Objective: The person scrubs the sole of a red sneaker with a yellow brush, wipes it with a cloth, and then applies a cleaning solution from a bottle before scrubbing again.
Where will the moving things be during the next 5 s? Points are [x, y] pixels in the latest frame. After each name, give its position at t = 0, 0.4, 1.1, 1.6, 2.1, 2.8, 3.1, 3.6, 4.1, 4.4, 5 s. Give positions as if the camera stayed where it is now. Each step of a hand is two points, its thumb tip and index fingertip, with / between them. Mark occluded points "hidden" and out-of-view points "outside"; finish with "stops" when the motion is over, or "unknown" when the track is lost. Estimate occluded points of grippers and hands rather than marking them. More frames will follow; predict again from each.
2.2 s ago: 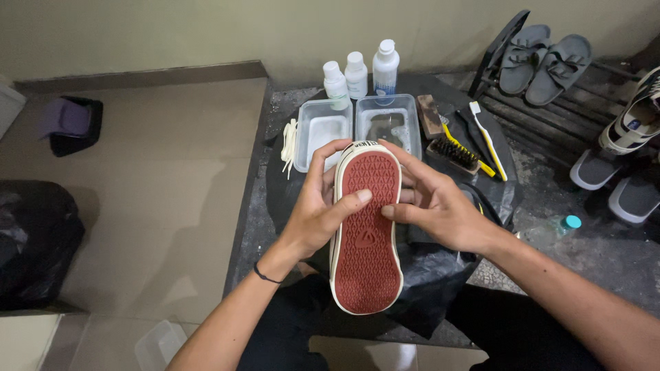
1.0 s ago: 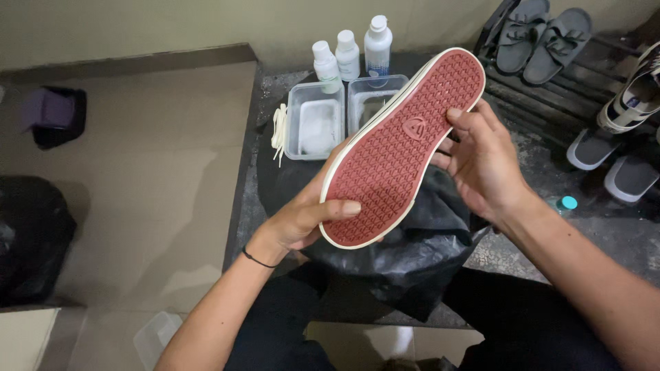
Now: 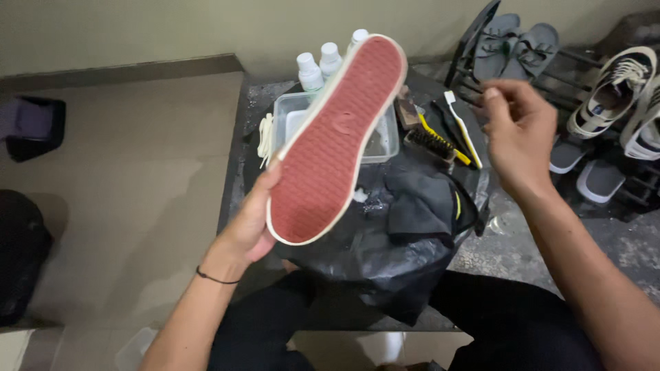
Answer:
sneaker with red sole: [334, 142] [298, 134] [293, 130] [290, 128] [240, 127] [239, 140] [243, 141] [248, 143] [249, 140] [259, 137] [264, 137]
yellow scrub brush: [441, 139] [441, 139] [436, 135] [461, 109] [363, 117] [317, 131] [318, 136] [317, 130] [375, 106] [382, 128] [381, 128]
left hand: [281, 170]/[309, 153] [242, 160]/[281, 143] [241, 157]/[285, 147] [242, 161]/[284, 144] [200, 162]/[242, 144] [197, 161]/[241, 155] [205, 158]/[248, 155] [212, 160]/[250, 156] [211, 160]/[252, 154] [220, 154]/[262, 150] [228, 159]/[265, 148]
right hand: [493, 97]/[483, 95] [461, 139]/[464, 137] [452, 158]/[455, 157] [472, 132]/[470, 136] [404, 133]/[398, 132] [335, 139]/[328, 134] [337, 144]/[328, 140] [339, 134]/[331, 130] [397, 114]/[392, 106] [403, 134]/[396, 126] [396, 145]/[390, 140]

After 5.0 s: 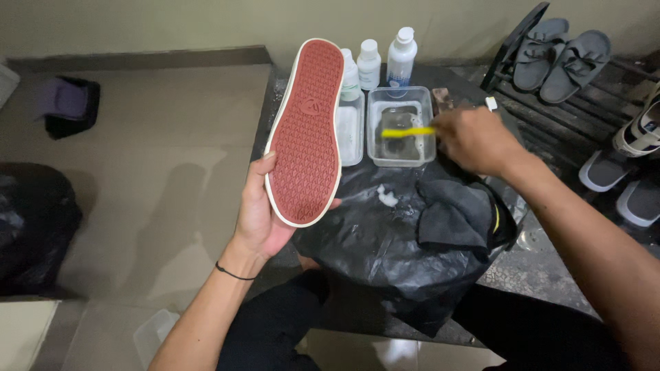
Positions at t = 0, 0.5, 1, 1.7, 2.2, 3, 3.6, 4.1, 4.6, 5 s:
sneaker with red sole: [307, 133] [305, 134] [312, 136] [303, 134] [305, 137] [325, 127] [339, 126] stops
yellow scrub brush: [423, 131] [431, 124] [419, 140] [421, 147] stops
tall white bottle with blue label: [401, 59] [401, 59] [401, 59] [401, 59] [402, 60] [426, 42] [436, 53] [427, 56] [427, 62] [436, 63]
left hand: [271, 153]/[306, 144] [274, 152]/[306, 145] [279, 153]/[307, 143] [271, 152]/[302, 143] [274, 162]/[299, 145] [295, 149]/[323, 136] [310, 148]/[334, 135] [315, 149]/[335, 125] stops
right hand: [437, 150]/[429, 144] [446, 144]/[443, 131] [434, 148]/[429, 142] [433, 143]/[430, 133] [394, 49]/[405, 29] [422, 11]/outside [443, 30]/[425, 30] [434, 32]/[420, 44] [429, 30]/[418, 65] [406, 81]/[429, 60]

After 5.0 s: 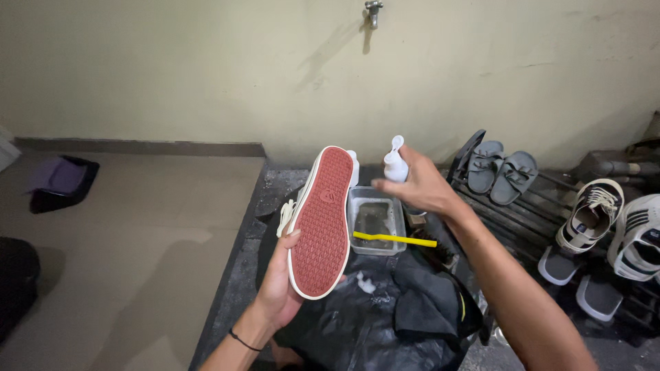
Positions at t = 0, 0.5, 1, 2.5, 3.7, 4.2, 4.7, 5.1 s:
sneaker with red sole: [322, 223] [322, 224] [322, 223] [320, 221] [308, 222] [312, 222] stops
tall white bottle with blue label: [398, 176] [402, 197] [422, 190] [388, 188] [367, 159] [371, 160] [371, 165] [372, 169]
left hand: [300, 237]/[319, 220] [302, 238]/[317, 216] [301, 239]/[317, 219] [297, 237]/[318, 217] [288, 238]/[303, 215] stops
right hand: [375, 189]/[392, 175] [394, 217]/[382, 196] [407, 206]/[380, 198] [374, 196]/[375, 168] [360, 152]/[372, 131] [361, 166]/[380, 135] [360, 175]/[385, 143] [372, 182]/[383, 151]

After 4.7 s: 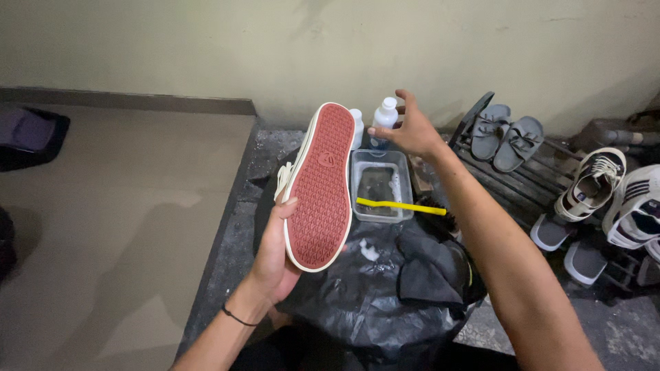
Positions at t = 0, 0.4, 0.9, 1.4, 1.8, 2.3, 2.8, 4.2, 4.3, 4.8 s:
sneaker with red sole: [321, 187] [321, 187] [324, 187] [325, 188] [321, 189] [328, 195] [333, 197] [327, 193] stops
yellow scrub brush: [401, 206] [401, 206] [401, 206] [401, 206] [401, 206] [397, 206] [413, 196] [402, 189] [401, 202] [406, 190]
left hand: [300, 203]/[307, 174] [300, 205]/[308, 177] [303, 202]/[311, 172] [305, 202]/[312, 173] [297, 202]/[308, 181] [305, 207]/[317, 189] [300, 206]/[322, 194] [288, 197]/[331, 201] [288, 199]/[332, 203] [290, 197]/[321, 186]
right hand: [368, 136]/[396, 99] [380, 144]/[394, 109] [383, 119]/[393, 100] [374, 129]/[397, 101] [401, 190]/[403, 185] [413, 219]/[401, 207] [426, 212]/[417, 202] [415, 204]/[403, 197] [417, 217]/[406, 211] [423, 210]/[412, 198]

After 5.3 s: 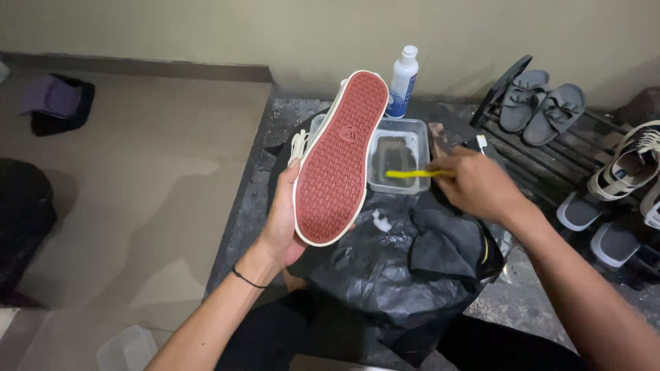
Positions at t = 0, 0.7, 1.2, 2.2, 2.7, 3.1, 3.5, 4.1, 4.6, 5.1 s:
sneaker with red sole: [338, 159] [337, 156] [334, 154] [357, 158] [357, 162] [365, 165] [362, 165] [372, 169] [381, 175] [385, 185]
yellow scrub brush: [425, 173] [433, 159] [436, 163] [413, 234] [417, 230] [412, 230] [429, 215] [430, 225] [450, 207] [453, 203]
left hand: [298, 161]/[340, 160] [309, 163]/[336, 151] [308, 166]/[331, 156] [328, 180]/[348, 155] [330, 182]/[351, 159] [335, 185]/[358, 165] [331, 184]/[356, 163] [337, 188]/[360, 163] [340, 192]/[369, 166] [342, 203]/[368, 175]
right hand: [439, 189]/[431, 178] [447, 173]/[447, 166] [458, 175]/[456, 170] [394, 253]/[425, 244] [398, 245]/[418, 237] [392, 253]/[412, 232] [410, 229]/[435, 222] [411, 237]/[439, 233] [429, 221]/[459, 214] [433, 217]/[461, 215]

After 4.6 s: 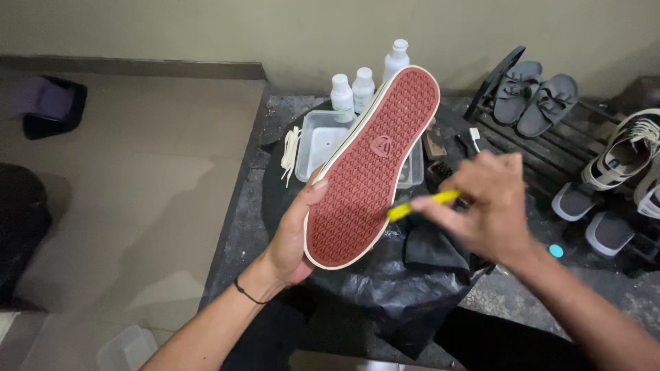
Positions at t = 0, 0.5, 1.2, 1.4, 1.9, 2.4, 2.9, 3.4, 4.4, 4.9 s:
sneaker with red sole: [368, 169] [373, 179] [367, 178] [367, 173] [348, 158] [340, 152] [341, 153] [340, 153] [349, 154] [354, 159]
yellow scrub brush: [436, 199] [440, 196] [426, 224] [428, 213] [425, 196] [420, 199] [398, 222] [400, 222] [407, 212] [396, 233]
left hand: [327, 187]/[357, 161] [330, 198]/[356, 169] [323, 194]/[355, 168] [322, 187]/[355, 164] [315, 178]/[340, 157] [308, 174]/[331, 149] [310, 175]/[330, 152] [308, 173]/[331, 152] [312, 178]/[338, 156] [317, 181]/[342, 159]
right hand: [418, 214]/[448, 206] [422, 210]/[450, 207] [402, 238]/[435, 237] [408, 222]/[427, 217] [406, 205]/[430, 201] [400, 211]/[429, 208] [377, 239]/[401, 227] [379, 235]/[411, 230] [386, 227]/[414, 220] [377, 245]/[411, 231]

